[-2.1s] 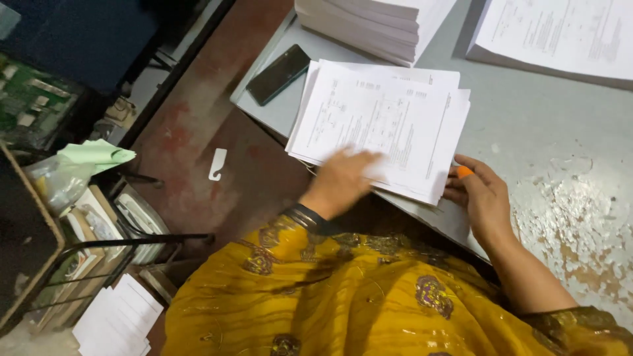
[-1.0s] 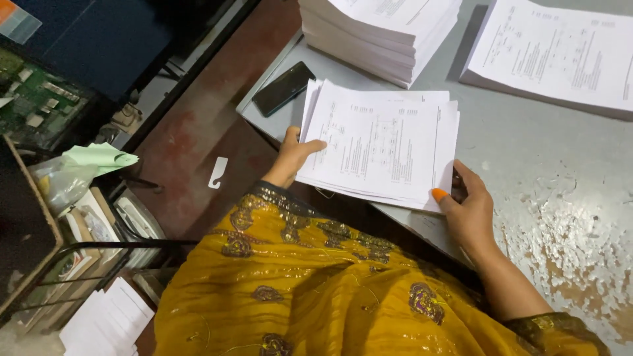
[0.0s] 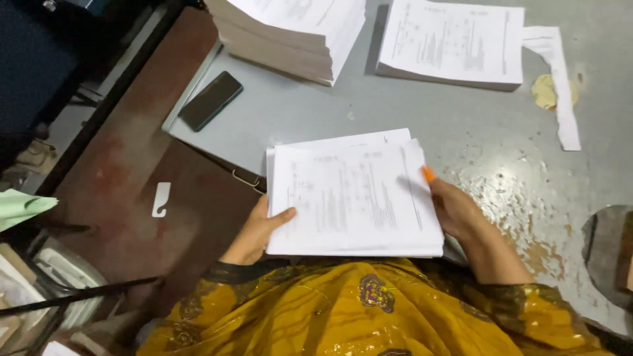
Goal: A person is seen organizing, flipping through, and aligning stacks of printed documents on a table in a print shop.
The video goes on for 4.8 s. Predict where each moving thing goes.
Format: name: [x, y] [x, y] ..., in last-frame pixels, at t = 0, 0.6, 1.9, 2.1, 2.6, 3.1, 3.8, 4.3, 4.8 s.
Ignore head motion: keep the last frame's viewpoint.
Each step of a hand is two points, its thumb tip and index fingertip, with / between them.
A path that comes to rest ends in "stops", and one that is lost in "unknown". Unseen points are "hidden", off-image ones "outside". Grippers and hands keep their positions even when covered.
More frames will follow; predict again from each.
stack of printed sheets: [353, 198] [448, 137] [459, 157] [457, 157] [461, 155] [464, 152] [451, 166] [455, 162] [452, 168]
left hand: [297, 206]/[282, 191] [354, 175]/[329, 123] [376, 175]/[348, 131] [380, 175]/[356, 131] [375, 166]/[359, 124] [392, 162]/[371, 120] [454, 206]/[454, 154] [427, 166]/[419, 114] [409, 122]/[424, 88]
right hand: [426, 174]/[401, 186] [493, 188]/[513, 162] [487, 183]/[513, 157] [481, 179]/[502, 163] [482, 182]/[505, 162] [493, 171]/[530, 149] [489, 162]/[519, 144] [488, 159]/[518, 142] [495, 162]/[525, 143]

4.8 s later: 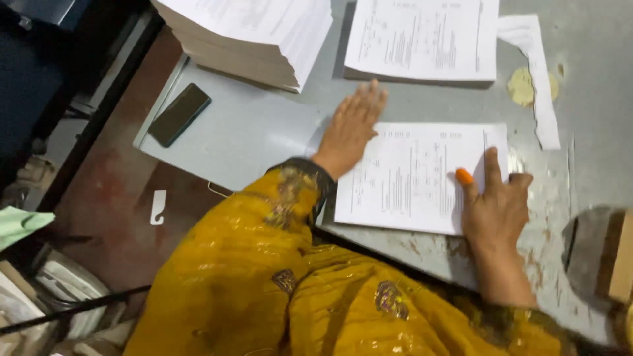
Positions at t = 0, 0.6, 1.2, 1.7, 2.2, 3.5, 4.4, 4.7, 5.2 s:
stack of printed sheets: [420, 178] [423, 175] [418, 170] [423, 170] [417, 173] [356, 208] [322, 184] [421, 106] [412, 154]
stack of printed sheets: [423, 36] [423, 36] [423, 36] [423, 36] [423, 36] [414, 34] [408, 43] [409, 107] [411, 213]
left hand: [374, 131]/[385, 96] [372, 191]/[377, 154] [392, 201]/[394, 168] [397, 182]/[389, 125] [343, 112]/[333, 87] [307, 231]/[298, 218] [256, 216]/[250, 189] [311, 149]/[304, 118] [348, 164]/[335, 151]
right hand: [462, 172]/[496, 147] [357, 185]/[380, 146] [439, 187]/[489, 156] [447, 179]/[489, 148] [453, 182]/[494, 149] [461, 58]/[501, 56] [448, 75]/[454, 65] [446, 134]/[457, 114] [460, 214]/[469, 182]

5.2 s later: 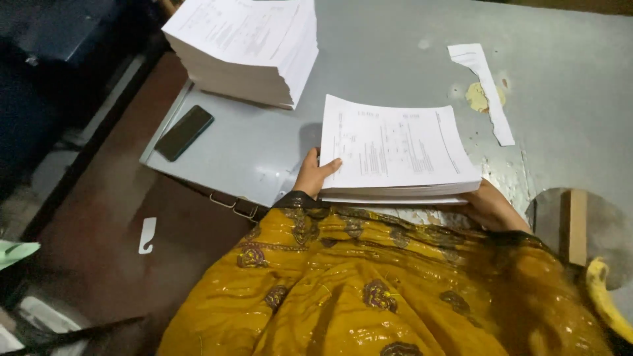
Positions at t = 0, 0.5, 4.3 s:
stack of printed sheets: [396, 148] [391, 159] [393, 177]
left hand: [341, 160]/[328, 152] [335, 172]/[322, 161] [334, 171]/[329, 166]
right hand: [438, 193]/[444, 170] [456, 180]/[441, 175] [457, 173]/[444, 198]

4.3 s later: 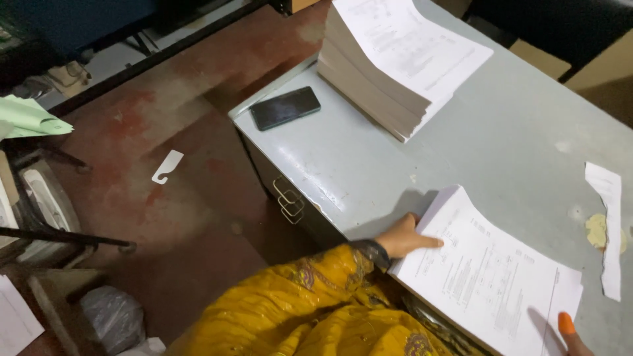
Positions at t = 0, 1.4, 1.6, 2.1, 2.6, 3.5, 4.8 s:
stack of printed sheets: [490, 277] [561, 275] [558, 271] [538, 273] [529, 266] [532, 277] [527, 267]
left hand: [442, 245]/[424, 228] [477, 266]/[466, 173] [472, 240]/[470, 199] [463, 262]/[460, 191] [468, 244]/[460, 195] [494, 248]/[443, 197] [502, 212]/[499, 172]
right hand: [561, 310]/[524, 320] [573, 324]/[618, 296] [575, 306]/[620, 288] [568, 317]/[632, 283] [556, 293]/[600, 283] [599, 275]/outside [586, 262]/[624, 273]

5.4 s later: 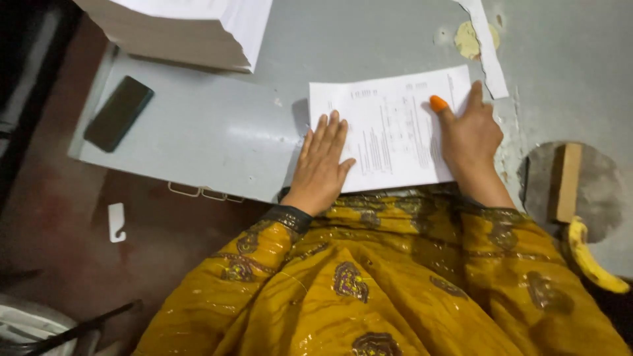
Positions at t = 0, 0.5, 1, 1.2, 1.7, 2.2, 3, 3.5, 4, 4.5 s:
stack of printed sheets: [391, 133] [397, 129] [393, 128] [393, 133] [392, 117] [391, 128] [388, 131] [387, 127] [391, 118] [394, 131]
left hand: [354, 158]/[345, 122] [351, 157]/[346, 121] [375, 175]/[373, 133] [397, 177]/[388, 123] [361, 101]/[346, 53] [351, 134]/[346, 98] [347, 152]/[341, 117] [388, 176]/[380, 113] [350, 87]/[337, 45] [345, 147]/[340, 112]
right hand: [427, 104]/[478, 84] [358, 140]/[390, 99] [426, 127]/[467, 93] [426, 130]/[466, 94] [422, 114]/[465, 82] [425, 128]/[470, 93] [419, 136]/[457, 104] [418, 133]/[455, 98] [413, 126]/[458, 87] [362, 135]/[389, 108]

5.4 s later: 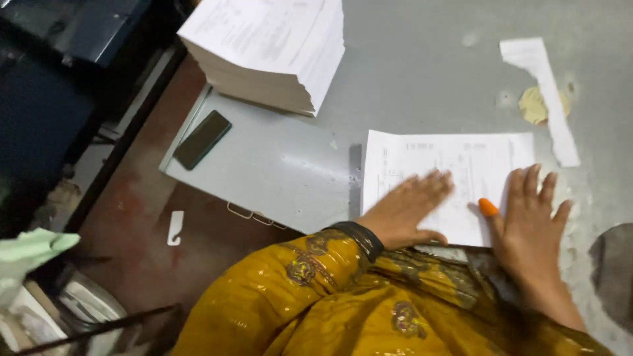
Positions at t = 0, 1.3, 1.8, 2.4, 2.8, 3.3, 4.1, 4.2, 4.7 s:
stack of printed sheets: [447, 188] [414, 209] [352, 230] [364, 226] [389, 191] [407, 177] [413, 162] [411, 164] [392, 197]
left hand: [450, 242]/[456, 186] [342, 236]/[327, 214] [300, 228]/[296, 220] [296, 231]/[292, 207] [299, 206]/[292, 170] [302, 161]/[305, 151] [310, 186]/[313, 157] [314, 187]/[313, 159] [320, 187]/[336, 190]
right hand: [481, 200]/[520, 169] [467, 232]/[501, 192] [394, 250]/[426, 209] [420, 229]/[422, 206] [439, 212]/[454, 188] [442, 192]/[465, 166] [463, 198]/[472, 154] [459, 194]/[471, 158] [496, 256]/[458, 207]

